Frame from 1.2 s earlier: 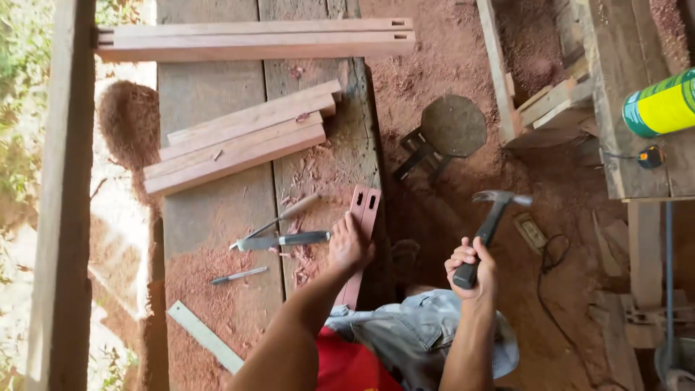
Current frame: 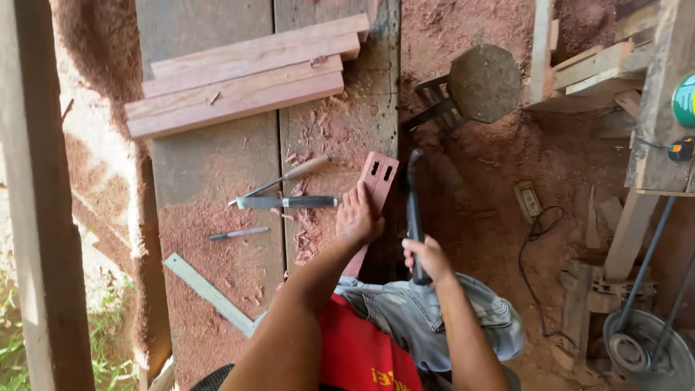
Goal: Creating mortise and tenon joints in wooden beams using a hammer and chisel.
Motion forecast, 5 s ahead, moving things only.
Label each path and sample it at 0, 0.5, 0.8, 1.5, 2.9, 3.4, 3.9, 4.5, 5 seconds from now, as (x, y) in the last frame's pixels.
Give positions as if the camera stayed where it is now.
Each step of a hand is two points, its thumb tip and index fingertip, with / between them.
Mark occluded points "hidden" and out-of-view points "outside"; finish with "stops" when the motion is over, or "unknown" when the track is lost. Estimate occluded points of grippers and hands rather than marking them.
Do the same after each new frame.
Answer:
claw hammer with black handle: (415, 215) (419, 208) (444, 214) (415, 262) (402, 272) stops
wooden-handled chisel: (285, 178) (285, 178) (285, 178) (285, 178) (358, 164) (401, 169) (412, 179) (420, 190) (419, 192)
left hand: (381, 218)/(356, 180) (379, 219)/(356, 184) (378, 223)/(354, 185) (383, 209)/(357, 173) (373, 168)/(368, 155) (424, 167)/(407, 167) (436, 174)/(415, 176) (438, 192)/(418, 188) (435, 200)/(414, 191)
right hand: (405, 238)/(407, 239) (412, 254)/(412, 243) (441, 279)/(428, 242) (421, 287)/(416, 293) (398, 256)/(390, 255) stops

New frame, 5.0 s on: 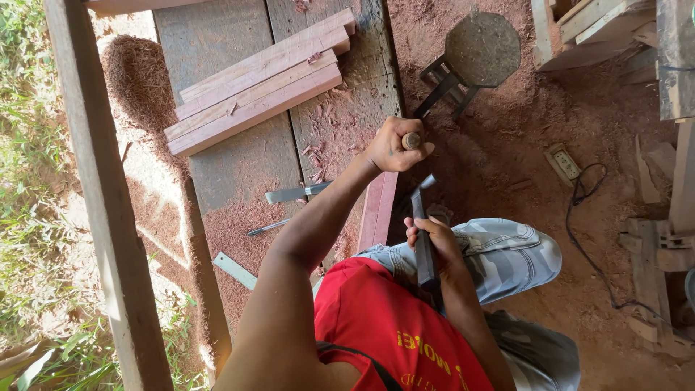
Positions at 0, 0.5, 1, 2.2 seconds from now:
claw hammer with black handle: (422, 232) (427, 234) (543, 168) (547, 186)
wooden-handled chisel: (409, 143) (402, 137) (392, 136) (397, 144)
left hand: (429, 150)/(408, 147) (421, 141)/(403, 141) (415, 137)/(400, 139) (417, 144)/(408, 144)
right hand: (416, 218)/(409, 219) (421, 222)/(415, 221) (485, 224)/(529, 186) (472, 236)/(496, 218)

